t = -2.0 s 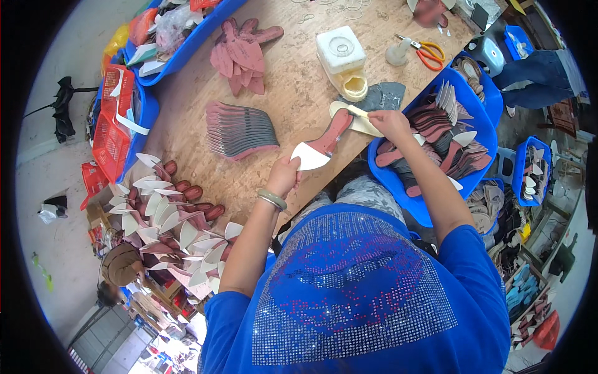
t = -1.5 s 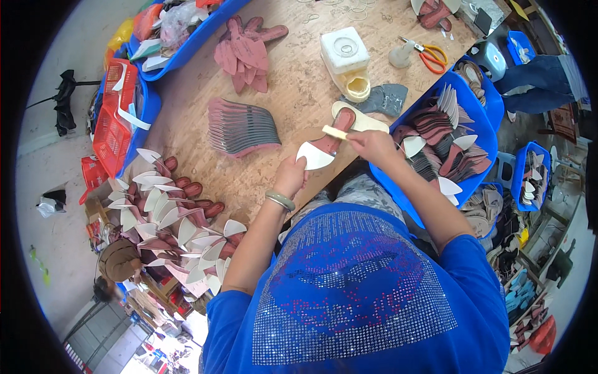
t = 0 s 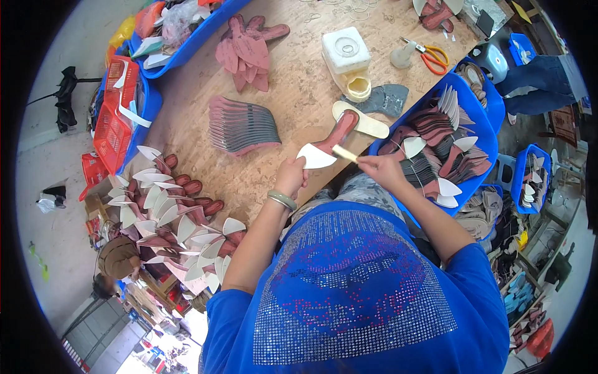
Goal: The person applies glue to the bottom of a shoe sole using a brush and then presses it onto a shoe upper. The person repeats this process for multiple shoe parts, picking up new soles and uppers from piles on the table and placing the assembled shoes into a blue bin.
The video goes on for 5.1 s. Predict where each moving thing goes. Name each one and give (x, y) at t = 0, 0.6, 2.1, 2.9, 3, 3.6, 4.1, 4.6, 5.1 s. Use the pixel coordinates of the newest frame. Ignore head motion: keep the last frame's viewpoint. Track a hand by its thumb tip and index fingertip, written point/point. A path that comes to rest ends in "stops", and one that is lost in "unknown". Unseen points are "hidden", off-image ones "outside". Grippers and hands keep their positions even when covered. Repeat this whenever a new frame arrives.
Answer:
cream-handled glue brush: (349, 155) (327, 146) (366, 132) (353, 129) (351, 127) (379, 129) (384, 113) (372, 92) (375, 92)
pink insole with white toe: (330, 143) (331, 140) (333, 147) (269, 109) (243, 72) (260, 38) stops
pink insole with white toe: hidden hidden hidden hidden hidden hidden (252, 158) (258, 152) (281, 151)
pink insole with white toe: hidden hidden hidden hidden hidden hidden (256, 161) (260, 162) (284, 157)
left hand: (305, 158)/(308, 165) (307, 156)/(311, 165) (307, 160)/(311, 167) (243, 133)/(246, 133) (223, 104)/(221, 102) (206, 136)/(199, 124) (219, 166)/(216, 157) (239, 180)/(232, 169) (268, 183)/(248, 171)
right hand: (362, 165)/(360, 159) (343, 153)/(341, 149) (377, 141)/(377, 137) (371, 140)/(365, 136) (369, 136)/(363, 131) (395, 143)/(391, 138) (398, 124)/(396, 119) (386, 103)/(386, 98) (389, 103)/(389, 98)

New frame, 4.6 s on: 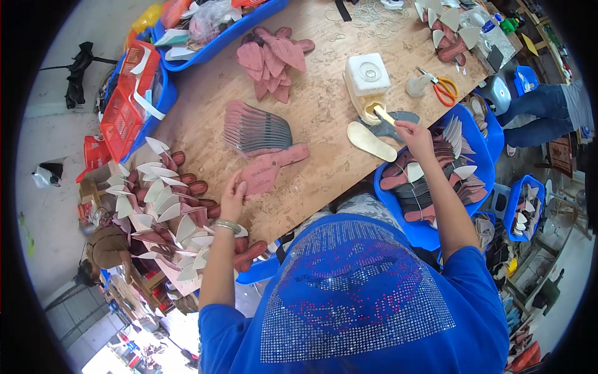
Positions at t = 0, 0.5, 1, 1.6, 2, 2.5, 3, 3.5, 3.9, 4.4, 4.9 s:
cream-handled glue brush: (387, 117) (390, 117) (388, 120) (384, 113) (381, 110) (385, 148) (362, 158) (377, 143) (357, 148) (372, 142) (361, 160)
pink insole with white toe: (271, 162) (291, 163) (294, 163) (305, 166) (343, 160) (338, 161) (336, 161) (331, 158) (336, 159) (334, 161) (339, 158)
pink insole with white toe: (272, 171) (294, 170) (295, 167) stops
left hand: (249, 186)/(243, 175) (276, 193)/(257, 179) (289, 194)/(265, 178) (287, 188)/(285, 181) (327, 172)/(328, 168) (322, 179)/(325, 178) (317, 180)/(320, 180) (307, 170)/(305, 159) (315, 172)/(310, 163) (310, 175)/(306, 168) (321, 174)/(316, 168)
right hand: (399, 129)/(399, 124) (402, 128)/(402, 124) (400, 132)/(400, 126) (395, 122)/(394, 119) (389, 115)/(389, 115) (396, 160)/(394, 154) (375, 170)/(374, 165) (385, 152)/(385, 149) (369, 161)/(367, 158) (382, 151)/(381, 149) (372, 175)/(371, 169)

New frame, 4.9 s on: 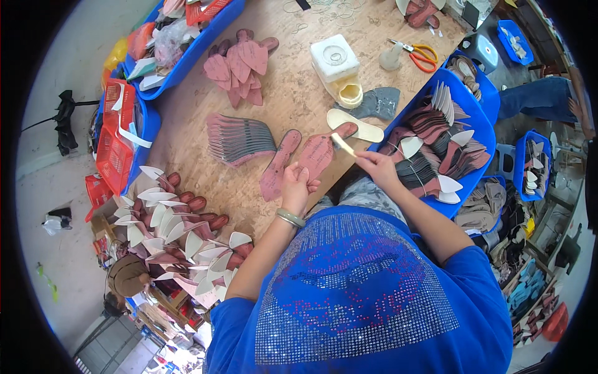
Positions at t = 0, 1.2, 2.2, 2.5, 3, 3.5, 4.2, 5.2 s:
cream-handled glue brush: (346, 147) (362, 99) (364, 135) (364, 117) (342, 138) (334, 146) (342, 133) (360, 120)
left hand: (306, 169)/(301, 164) (310, 165)/(316, 167) (312, 163)/(312, 175) stops
right hand: (360, 160)/(359, 154) (374, 107)/(376, 108) (377, 143)/(376, 139) (375, 123)/(374, 121) (355, 147)/(354, 142) (349, 153)/(347, 150) (354, 143)/(353, 139) (370, 128)/(368, 123)

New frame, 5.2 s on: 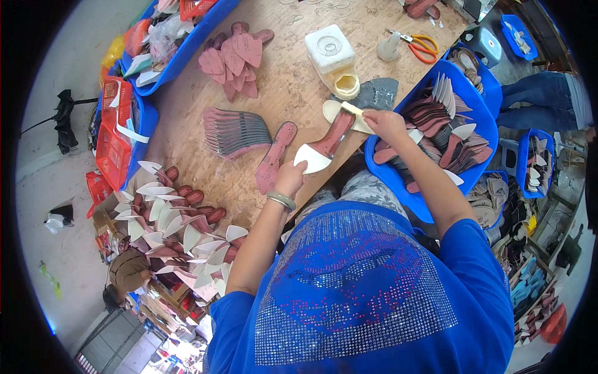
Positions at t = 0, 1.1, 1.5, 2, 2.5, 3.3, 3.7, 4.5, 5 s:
cream-handled glue brush: (356, 111) (321, 153) (315, 128) (368, 112) (353, 85) (357, 133) (343, 137) (333, 131) (348, 120)
pink insole with white toe: (326, 144) (301, 135) (236, 66) (233, 49) stops
pink insole with white toe: (275, 156) (275, 156) (275, 156) (275, 156) (287, 161) (315, 143) stops
left hand: (307, 160)/(309, 169) (287, 161)/(290, 165) (231, 102)/(229, 103) (264, 157)/(252, 155) (278, 176)/(282, 167) (300, 166)/(307, 165) (298, 167)/(304, 167) (295, 162)/(293, 158) (296, 165)/(297, 162)
right hand: (367, 119)/(365, 115) (343, 159)/(340, 154) (336, 140)/(333, 133) (383, 126)/(381, 120) (363, 92)/(365, 90) (373, 143)/(370, 139) (356, 148)/(355, 142) (347, 141)/(346, 137) (360, 128)/(359, 125)

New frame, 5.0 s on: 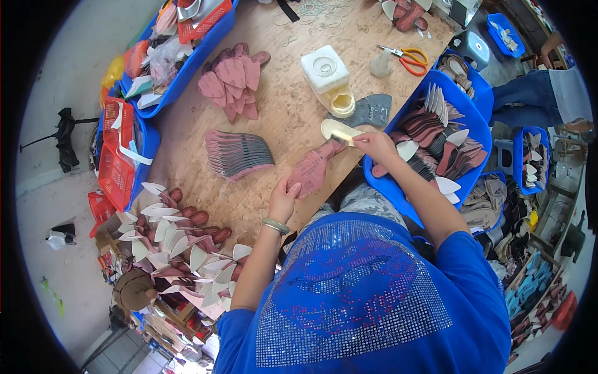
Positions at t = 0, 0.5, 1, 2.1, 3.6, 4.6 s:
cream-handled glue brush: (346, 137) (346, 154) (348, 103) (337, 144) (347, 102) (350, 155)
left hand: (299, 184)/(300, 181) (301, 182)/(305, 181) (302, 181)/(301, 178) (301, 184)/(299, 180) (311, 184)/(313, 190) (306, 183)/(308, 189)
right hand: (358, 144)/(356, 141) (364, 158)/(361, 154) (360, 109)/(362, 111) (350, 155)/(349, 150) (358, 107)/(359, 108) (364, 164)/(363, 159)

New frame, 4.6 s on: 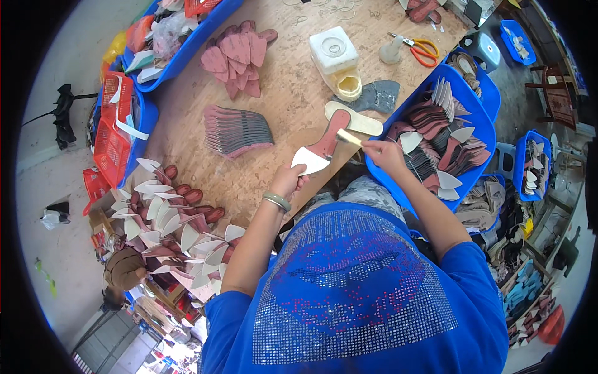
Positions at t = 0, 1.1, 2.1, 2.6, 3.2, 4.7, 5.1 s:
cream-handled glue brush: (353, 139) (314, 153) (340, 163) (314, 147) (284, 83) (379, 106) (356, 85)
pink insole with white toe: (323, 146) (324, 145) (324, 146) (292, 131) (243, 72) (256, 46) (256, 46)
pink insole with white toe: hidden hidden hidden hidden hidden (260, 172) (293, 175)
left hand: (305, 165)/(307, 171) (309, 168)/(310, 171) (306, 165)/(309, 169) (277, 161)/(282, 162) (226, 113)/(224, 110) (243, 195)/(243, 187) (283, 201)/(281, 192)
right hand: (366, 150)/(366, 144) (328, 157)/(326, 153) (355, 171)/(353, 168) (333, 152)/(330, 148) (308, 94)/(302, 91) (394, 118)/(391, 112) (369, 90)/(369, 89)

